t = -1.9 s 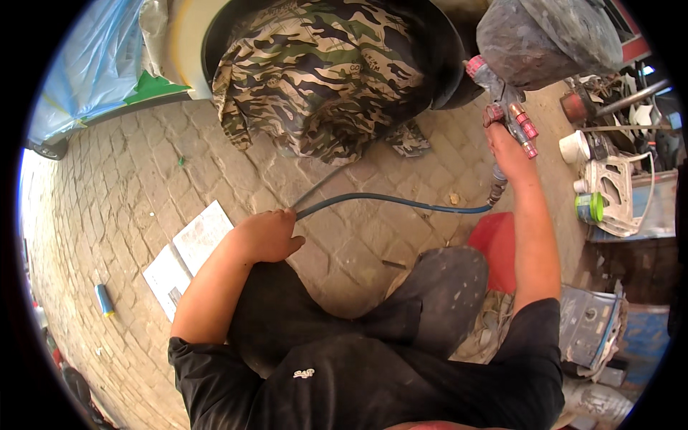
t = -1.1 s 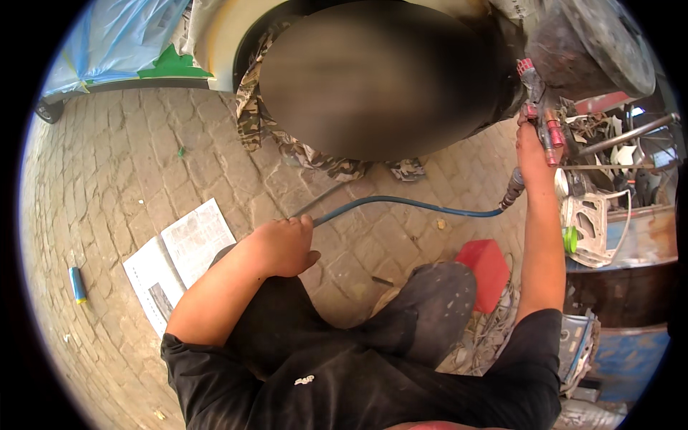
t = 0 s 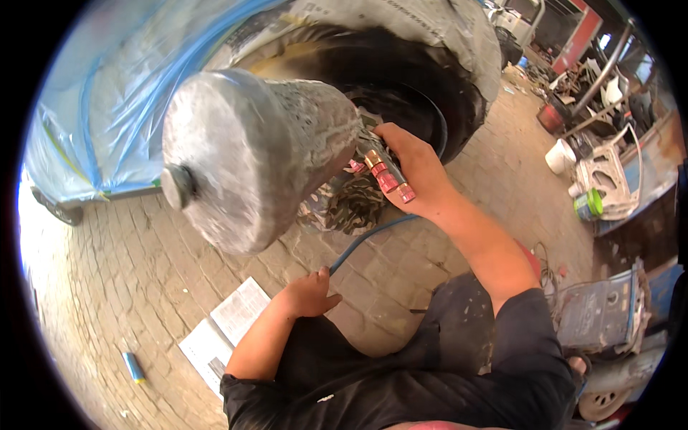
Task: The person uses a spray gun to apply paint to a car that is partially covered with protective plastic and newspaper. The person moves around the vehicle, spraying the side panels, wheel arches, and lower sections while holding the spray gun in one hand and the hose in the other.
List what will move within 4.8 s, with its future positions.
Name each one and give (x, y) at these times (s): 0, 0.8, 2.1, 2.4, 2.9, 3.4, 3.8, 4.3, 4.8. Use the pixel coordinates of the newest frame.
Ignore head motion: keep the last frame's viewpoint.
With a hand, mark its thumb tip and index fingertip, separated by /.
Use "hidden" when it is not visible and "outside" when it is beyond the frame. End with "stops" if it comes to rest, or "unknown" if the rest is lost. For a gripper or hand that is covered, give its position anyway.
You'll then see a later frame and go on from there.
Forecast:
paint spray gun with grey cup: (296, 150) (244, 30) (472, 166) (202, 167) (307, 187) (216, 222) (244, 215) (293, 230) (225, 230)
blue air hose: (368, 234) (256, 258) (287, 262) (246, 276) (245, 283) (245, 309) (246, 330) (253, 287) (250, 312)
left hand: (339, 298)/(322, 274) (219, 310)/(214, 312) (233, 306)/(232, 302) (230, 312)/(228, 309) (236, 313)/(232, 308) (229, 319)/(227, 311) (242, 323)/(236, 316) (248, 328)/(242, 318) (250, 331)/(244, 323)
right hand: (379, 162)/(378, 138) (279, 141)/(270, 132) (394, 179)/(395, 170) (247, 185)/(249, 167) (294, 181)/(309, 156) (259, 217)/(273, 183) (274, 213)/(283, 193) (275, 211)/(284, 197) (260, 231)/(257, 221)

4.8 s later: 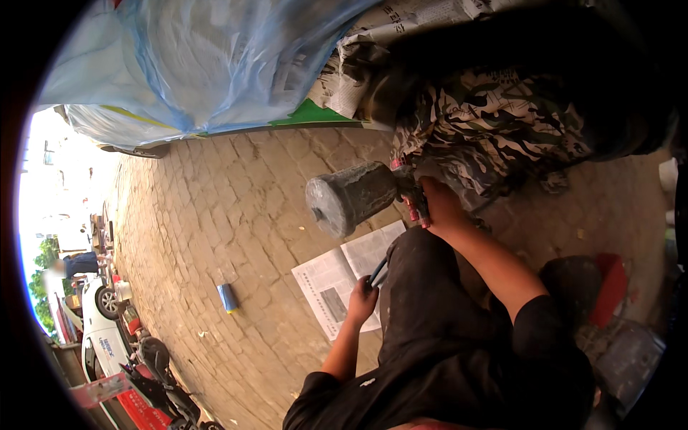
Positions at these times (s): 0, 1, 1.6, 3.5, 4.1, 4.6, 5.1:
paint spray gun with grey cup: (376, 191) (336, 190) (359, 195) (380, 181) (640, 284) (635, 316) (638, 301)
blue air hose: (380, 267) (380, 262) (391, 253) (410, 231) (437, 199) (457, 219) (455, 218)
left hand: (376, 287)/(370, 277) (375, 284)/(369, 274) (377, 285)/(371, 273) (362, 246)/(363, 242) (357, 215)/(356, 214) (394, 212)/(385, 209) (388, 215)/(381, 211)
right hand: (420, 199)/(418, 187) (392, 205)/(395, 186) (399, 205)/(404, 188) (431, 212)/(440, 175) (616, 259)/(628, 250) (609, 293)/(622, 277) (610, 281)/(622, 264)

